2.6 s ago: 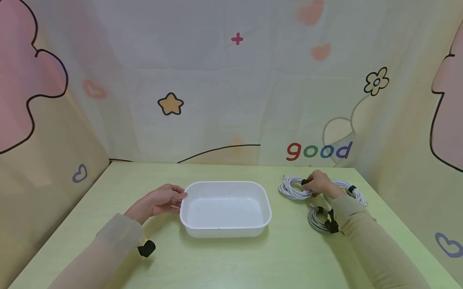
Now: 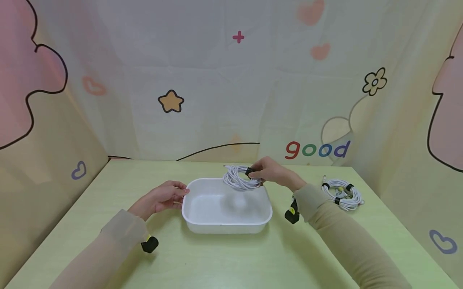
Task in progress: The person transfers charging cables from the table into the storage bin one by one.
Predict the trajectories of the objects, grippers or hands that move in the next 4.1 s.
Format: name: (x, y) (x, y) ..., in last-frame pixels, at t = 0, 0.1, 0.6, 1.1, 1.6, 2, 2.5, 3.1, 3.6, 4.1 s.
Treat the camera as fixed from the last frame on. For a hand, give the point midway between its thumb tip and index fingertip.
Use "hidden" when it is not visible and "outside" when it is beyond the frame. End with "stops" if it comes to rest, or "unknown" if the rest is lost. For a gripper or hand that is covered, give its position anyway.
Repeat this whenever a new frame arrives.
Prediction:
white coiled cable with one black strap: (242, 179) (238, 181) (225, 187) (218, 192) (213, 195) (212, 197) (213, 205) stops
right hand: (249, 173) (246, 174) (235, 180) (228, 183) (223, 187) (222, 188) (226, 183) (267, 173) (302, 182) (317, 203)

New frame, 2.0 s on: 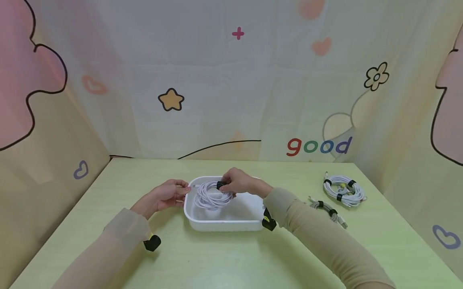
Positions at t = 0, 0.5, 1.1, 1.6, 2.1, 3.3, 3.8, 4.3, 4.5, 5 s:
gray coiled cable: (325, 210) (325, 210) (325, 210) (325, 210) (325, 214) (308, 202) (295, 192) (279, 185) (273, 184) (259, 185)
right hand: (224, 186) (227, 181) (268, 171) (304, 179) (319, 200) (307, 192) (295, 183) (282, 176) (275, 176) (262, 176)

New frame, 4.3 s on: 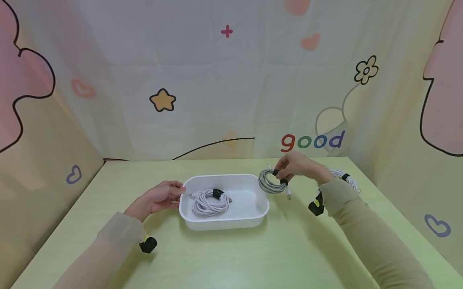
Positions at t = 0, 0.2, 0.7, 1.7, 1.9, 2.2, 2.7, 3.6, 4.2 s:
gray coiled cable: (272, 181) (266, 181) (252, 182) (240, 196) (239, 198) (239, 199) (242, 205) stops
right hand: (275, 173) (269, 173) (256, 173) (244, 185) (244, 186) (244, 187) (248, 173) (312, 159) (339, 173)

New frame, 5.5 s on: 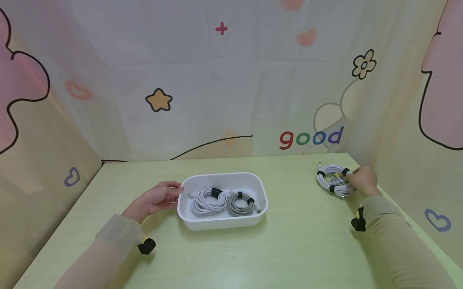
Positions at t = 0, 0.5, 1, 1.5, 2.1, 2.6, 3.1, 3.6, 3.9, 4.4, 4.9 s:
white coiled cable with three black straps: (336, 180) (335, 180) (333, 180) (327, 179) (317, 176) (308, 173) (299, 173) (292, 171) (287, 171) (281, 171) (272, 172)
right hand: (344, 174) (342, 176) (341, 175) (335, 174) (326, 170) (316, 167) (308, 167) (301, 165) (296, 164) (290, 163) (281, 164)

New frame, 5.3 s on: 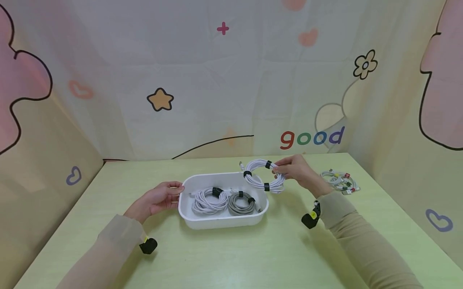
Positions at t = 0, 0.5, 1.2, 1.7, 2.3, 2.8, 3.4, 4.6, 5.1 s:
white coiled cable with three black straps: (264, 176) (252, 181) (243, 189) (242, 199) stops
small white cable with yellow tie: (331, 177) (331, 177) (331, 177) (331, 177) (331, 177) (331, 178) (333, 180) (319, 174) (306, 172)
right hand: (273, 166) (262, 170) (252, 174) (282, 159) (336, 172) (335, 178) (336, 175) (324, 170) (310, 166)

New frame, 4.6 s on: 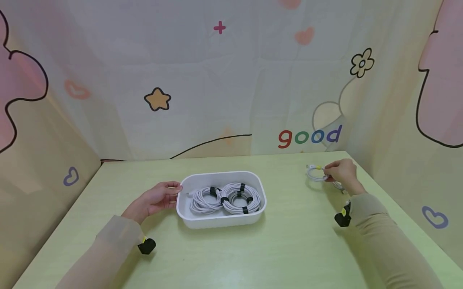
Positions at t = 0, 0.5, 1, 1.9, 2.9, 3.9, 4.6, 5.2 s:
small white cable with yellow tie: (317, 173) (304, 171) (292, 168) (264, 174) (240, 194) stops
right hand: (321, 168) (308, 165) (297, 162) (269, 166) (260, 168) (347, 173) (337, 179) (339, 181)

